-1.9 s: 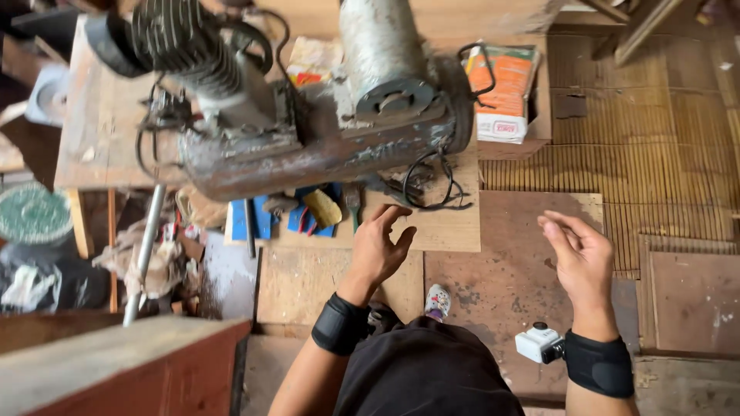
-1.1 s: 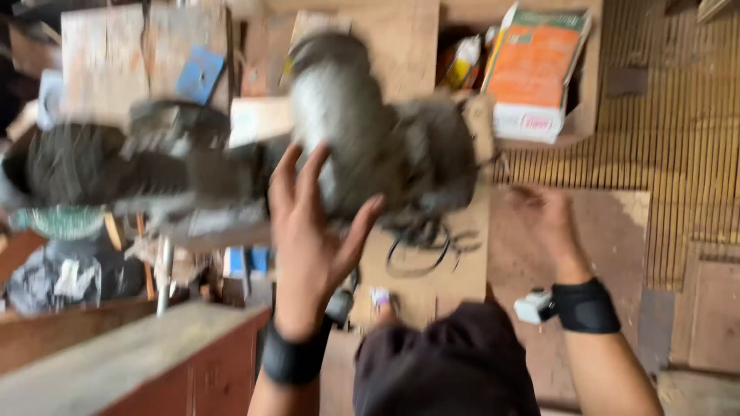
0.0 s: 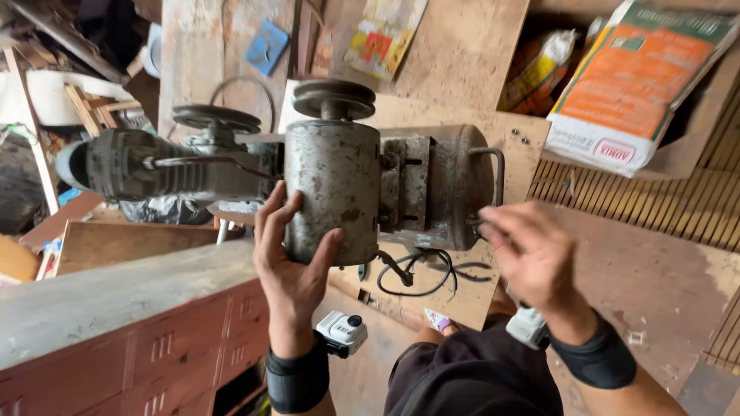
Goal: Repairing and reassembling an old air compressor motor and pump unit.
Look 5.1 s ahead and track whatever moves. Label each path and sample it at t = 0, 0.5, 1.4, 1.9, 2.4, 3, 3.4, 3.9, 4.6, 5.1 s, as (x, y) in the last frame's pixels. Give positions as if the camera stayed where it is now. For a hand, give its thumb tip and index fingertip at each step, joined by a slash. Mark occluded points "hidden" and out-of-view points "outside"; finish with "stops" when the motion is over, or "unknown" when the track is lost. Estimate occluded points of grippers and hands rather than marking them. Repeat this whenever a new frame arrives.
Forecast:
left hand: (337, 230)/(301, 195) (357, 251)/(316, 223) (350, 244)/(316, 216) (349, 245)/(315, 216) (302, 269)/(297, 265) (410, 291)/(407, 279) (409, 268)/(405, 264) (422, 227)/(428, 225) (426, 231)/(431, 223) (432, 233)/(433, 219)
right hand: (482, 223)/(485, 213) (400, 237)/(395, 229) (387, 243)/(387, 232) (387, 247)/(388, 234) (390, 243)/(389, 233) (391, 245)/(391, 245) (394, 250)/(389, 242) (420, 216)/(412, 206) (417, 218)/(414, 213) (417, 216)/(407, 211)

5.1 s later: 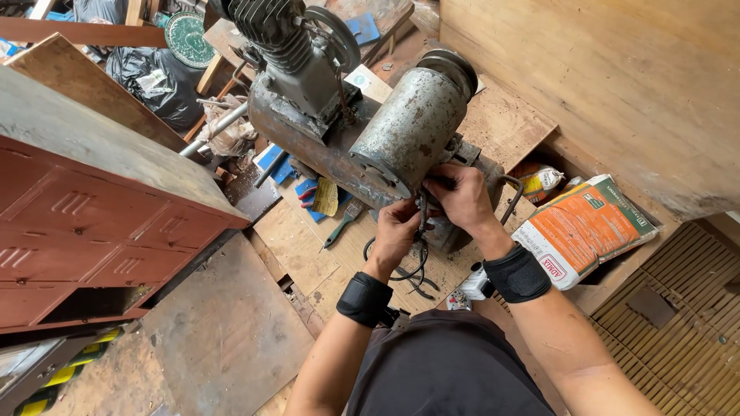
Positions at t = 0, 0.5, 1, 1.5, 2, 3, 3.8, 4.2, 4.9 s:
left hand: (425, 210)/(432, 203) (422, 211)/(430, 207) (424, 211)/(432, 208) (427, 213)/(434, 210) (426, 213)/(432, 211) (427, 218)/(432, 210) (426, 216)/(431, 211) (428, 206)/(430, 204) (437, 203)/(436, 187)
right hand: (428, 181)/(424, 175) (425, 188)/(425, 180) (430, 187)/(432, 180) (432, 191)/(438, 184) (434, 190)/(435, 173) (434, 186)/(433, 183) (435, 188)/(438, 183) (434, 177)/(435, 169) (540, 204)/(539, 200)

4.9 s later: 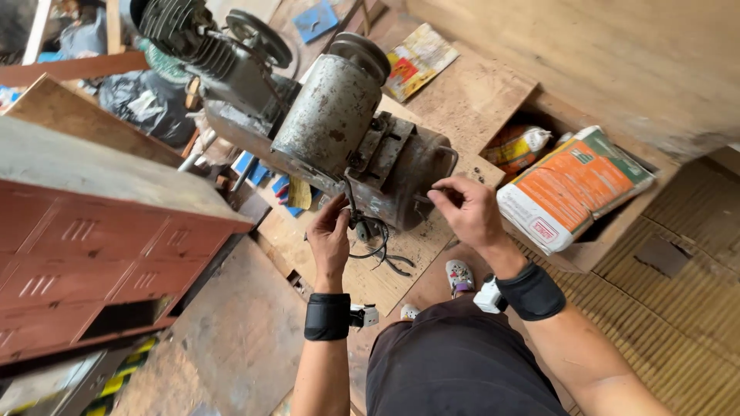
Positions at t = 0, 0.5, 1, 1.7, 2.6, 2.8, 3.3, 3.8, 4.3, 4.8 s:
small metal bolt: (481, 179) (481, 179) (481, 179) (455, 167) (366, 140) (369, 148) hidden hidden hidden hidden
left hand: (346, 209)/(343, 193) (321, 211)/(317, 191) (348, 213)/(340, 193) (401, 166)/(375, 147) (406, 175)/(358, 163) (397, 179)/(356, 169) (401, 189)/(364, 162) (423, 203)/(379, 161) (414, 202)/(371, 163) (408, 203)/(373, 169)
right hand: (431, 194)/(432, 190) (465, 214)/(474, 207) (465, 166)/(472, 157) (451, 158)/(454, 155) (362, 141)/(350, 136) (364, 148)/(351, 143) (369, 150)/(358, 144) (375, 146)/(369, 139) (367, 149)/(362, 142) (365, 163)/(359, 148)

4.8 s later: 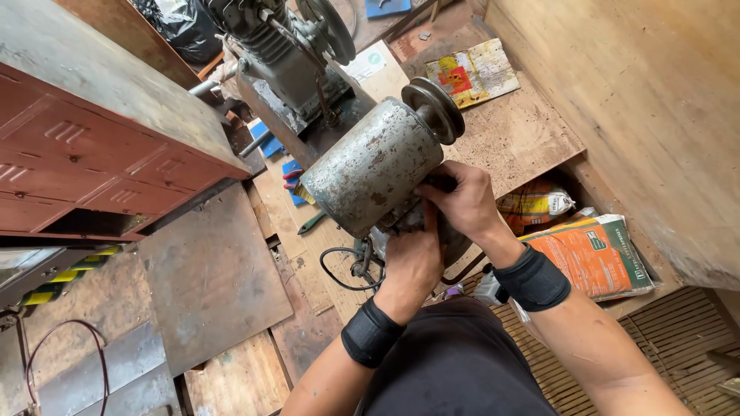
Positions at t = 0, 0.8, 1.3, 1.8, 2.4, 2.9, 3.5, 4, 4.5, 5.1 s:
left hand: (429, 247)/(421, 198) (429, 240)/(420, 192) (428, 244)/(421, 199) (429, 248)/(423, 197) (426, 249)/(420, 200) (448, 254)/(430, 202) (454, 253)/(435, 197) (394, 319)/(368, 283) (283, 360)/(270, 326) (266, 296)/(265, 284)
right hand: (420, 190)/(423, 174) (433, 189)/(431, 172) (423, 184)/(424, 177) (424, 182)/(424, 176) (422, 189)/(425, 171) (489, 232)/(493, 225) (452, 264)/(449, 250) (437, 245)/(436, 234) (414, 270)/(417, 268) (310, 266)/(308, 260)

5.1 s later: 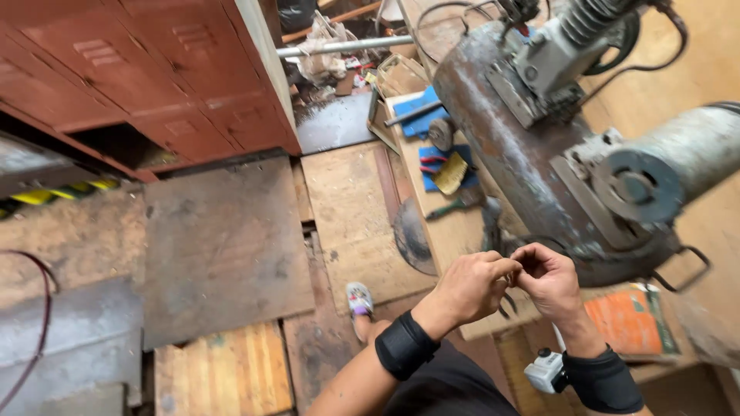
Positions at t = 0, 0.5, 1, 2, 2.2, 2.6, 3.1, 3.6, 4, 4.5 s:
small metal bolt: (516, 267) (463, 171) (487, 177) hidden hidden hidden hidden hidden hidden hidden
left hand: (504, 289)/(517, 276) (461, 178)/(473, 158) (478, 169)/(494, 162) (531, 189)/(533, 192) (529, 191)/(532, 195) (519, 194)/(530, 190) (519, 194)/(532, 190) (525, 184)/(534, 187) (520, 195)/(529, 197) (519, 200)/(528, 193)
right hand: (512, 275)/(512, 268) (471, 186)/(466, 176) (489, 199)/(495, 191) (547, 172)/(548, 164) (541, 162)/(542, 158) (541, 173)/(544, 165) (547, 170)/(546, 162) (545, 176)/(545, 171) stops

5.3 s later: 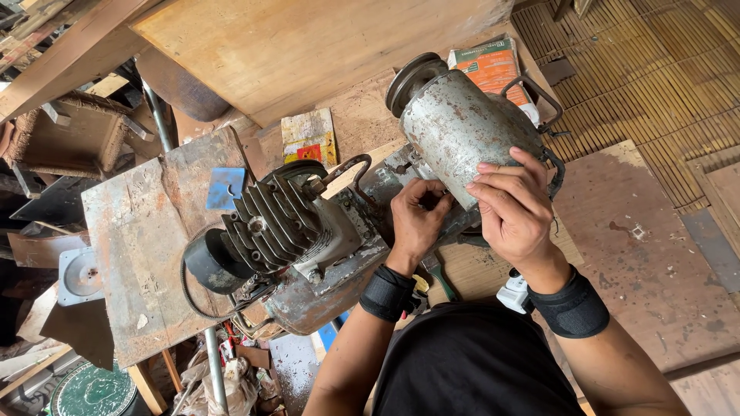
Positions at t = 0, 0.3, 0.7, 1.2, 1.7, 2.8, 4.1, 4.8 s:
left hand: (450, 197)/(443, 190) (447, 198)/(443, 190) (450, 199)/(445, 188) (454, 201)/(445, 189) (450, 199)/(446, 188) (446, 198)/(442, 189) (438, 203)/(433, 192) (439, 200)/(427, 191)

